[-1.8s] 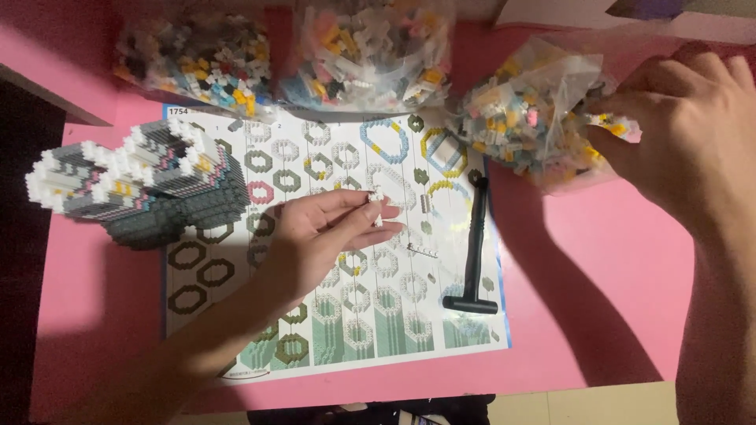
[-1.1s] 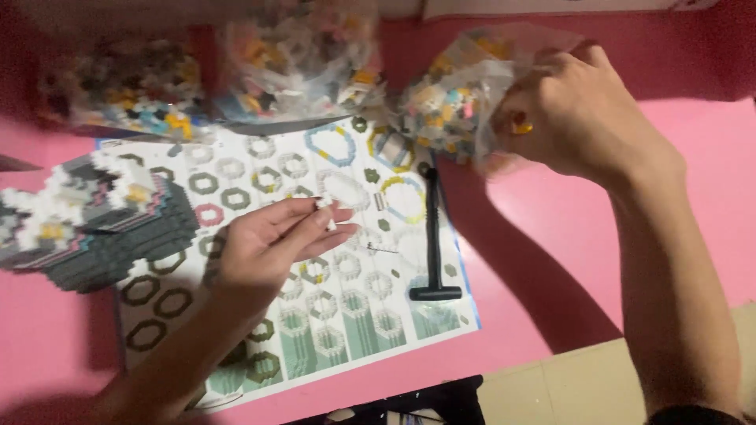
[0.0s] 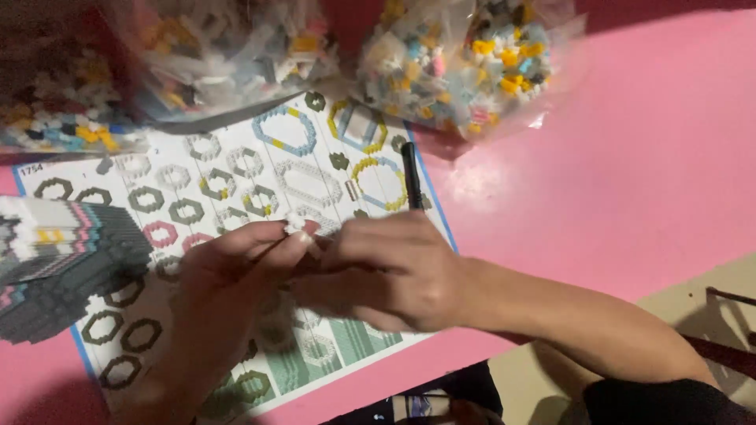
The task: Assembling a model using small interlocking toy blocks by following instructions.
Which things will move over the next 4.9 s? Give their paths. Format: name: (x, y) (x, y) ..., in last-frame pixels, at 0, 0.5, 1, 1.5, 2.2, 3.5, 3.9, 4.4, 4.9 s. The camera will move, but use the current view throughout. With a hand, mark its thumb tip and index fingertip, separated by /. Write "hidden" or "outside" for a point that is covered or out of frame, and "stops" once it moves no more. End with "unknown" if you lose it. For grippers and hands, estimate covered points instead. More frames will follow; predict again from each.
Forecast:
white interlocking block assembly: (302, 234) (284, 219) (280, 227) (289, 231) (283, 232) (291, 238) (291, 240) (289, 242) (305, 242)
small white block: hidden hidden (333, 237) (337, 232) (340, 237) (353, 236) (352, 234) (347, 238) (337, 241)
left hand: (301, 244)/(299, 255) (283, 229)/(294, 227) (279, 232)/(283, 232) (280, 241)/(283, 234) (274, 246)/(280, 240) (280, 251)/(295, 238) stops
right hand: (311, 303)/(300, 284) (335, 264)/(333, 257) (343, 244)/(332, 230) (350, 239)/(335, 215) (351, 243)/(333, 225) (369, 235)/(348, 224) (365, 233)/(347, 221) (362, 237)/(345, 229) (347, 243)/(337, 237)

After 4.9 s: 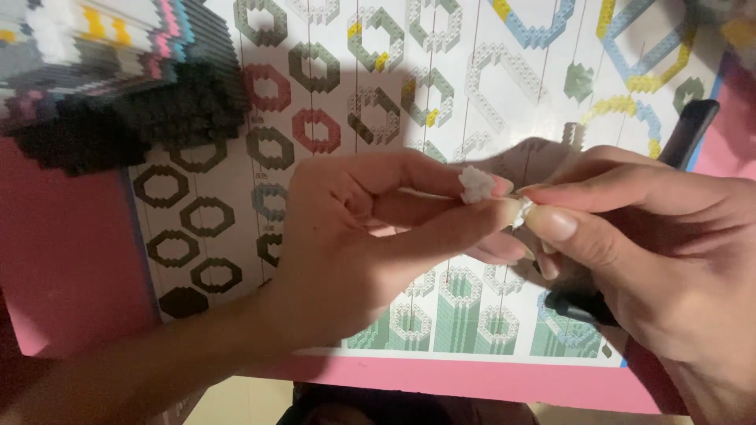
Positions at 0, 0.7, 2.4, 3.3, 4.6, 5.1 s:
white interlocking block assembly: (491, 195) (500, 202) hidden (441, 129) stops
long white block strip: hidden hidden (550, 245) hidden (520, 198) (523, 228)
small white block: (524, 208) (568, 228) hidden hidden hidden hidden
small white block: hidden hidden hidden hidden outside (559, 215)
left hand: (496, 218)/(507, 199) (521, 237)/(497, 243) (521, 197)/(527, 147) (519, 238)/(558, 210) (515, 234)/(531, 194) (533, 275)/(534, 216)
right hand: (540, 219)/(529, 202) (551, 249)/(542, 231) outside outside outside (570, 236)/(566, 229)

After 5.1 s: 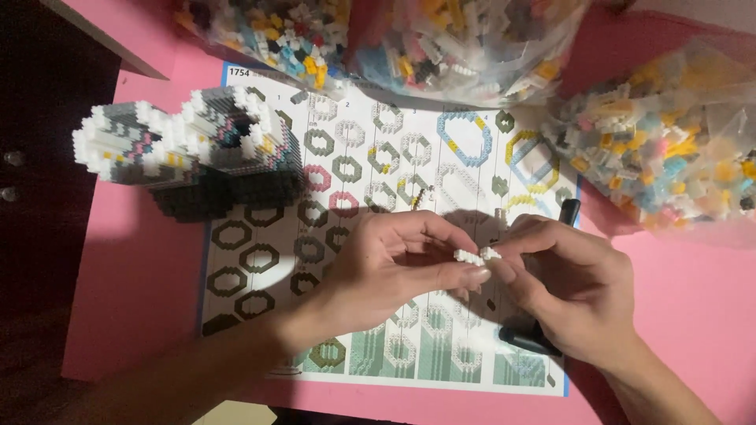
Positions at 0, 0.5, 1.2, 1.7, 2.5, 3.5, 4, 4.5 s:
long white block strip: (469, 257) (461, 243) (498, 326) (502, 323) (474, 275) (475, 282) stops
small white block: (490, 254) (477, 251) (506, 334) (558, 310) (497, 288) (500, 298) (494, 297) (489, 294)
left hand: (476, 283)/(477, 254) (467, 266)/(466, 242) (494, 339)/(490, 314) (497, 326)/(500, 317) (473, 296)/(478, 277) (471, 304)/(475, 295) (469, 304)/(473, 295) (469, 305)/(468, 293)
right hand: (497, 266)/(495, 262) (494, 264)/(485, 261) (500, 358)/(500, 337) (561, 328)/(557, 301) (502, 293)/(491, 277) (512, 298)/(493, 284) (506, 301)/(491, 290) (501, 298)/(483, 291)

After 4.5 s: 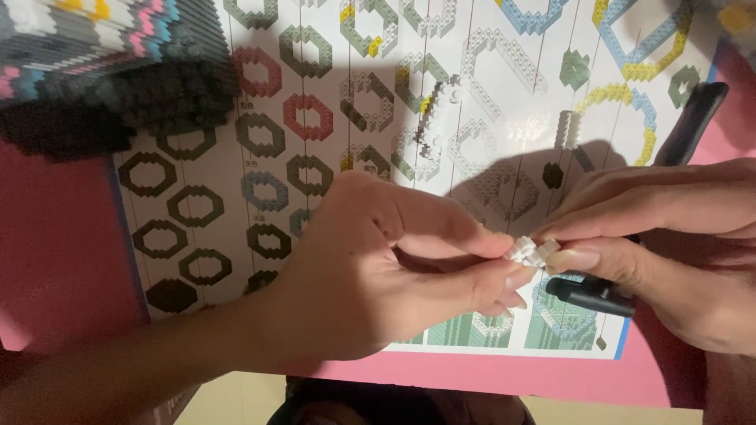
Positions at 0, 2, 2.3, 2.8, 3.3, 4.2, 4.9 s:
long white block strip: (523, 251) (497, 150) (493, 144) (497, 182) (511, 176) (500, 182) (495, 196)
small white block: hidden hidden hidden outside (664, 202) (555, 170) (563, 191)
left hand: (520, 285)/(518, 262) (507, 199)/(516, 179) (494, 196)/(514, 155) (489, 173)/(537, 163) (488, 204)/(522, 162) (492, 208)/(476, 194) (482, 232)/(479, 206)
right hand: (566, 259)/(535, 243) outside outside outside (755, 240)/(711, 202) (592, 176)/(585, 168) (603, 196)/(583, 207)

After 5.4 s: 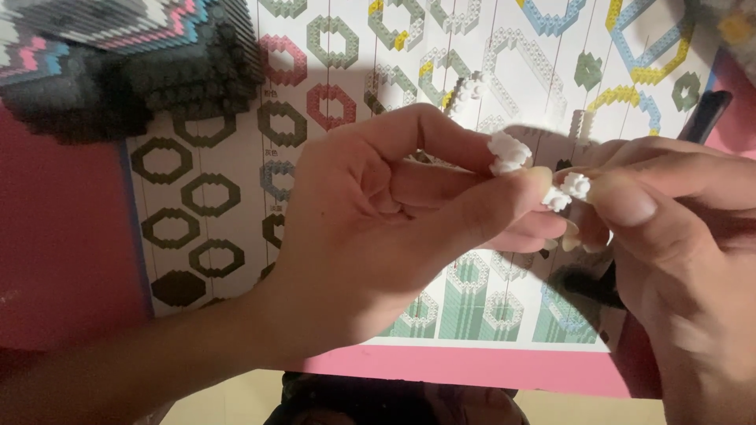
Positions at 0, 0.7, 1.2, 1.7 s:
right hand: (608, 186)/(594, 219) (599, 184)/(586, 235) unknown

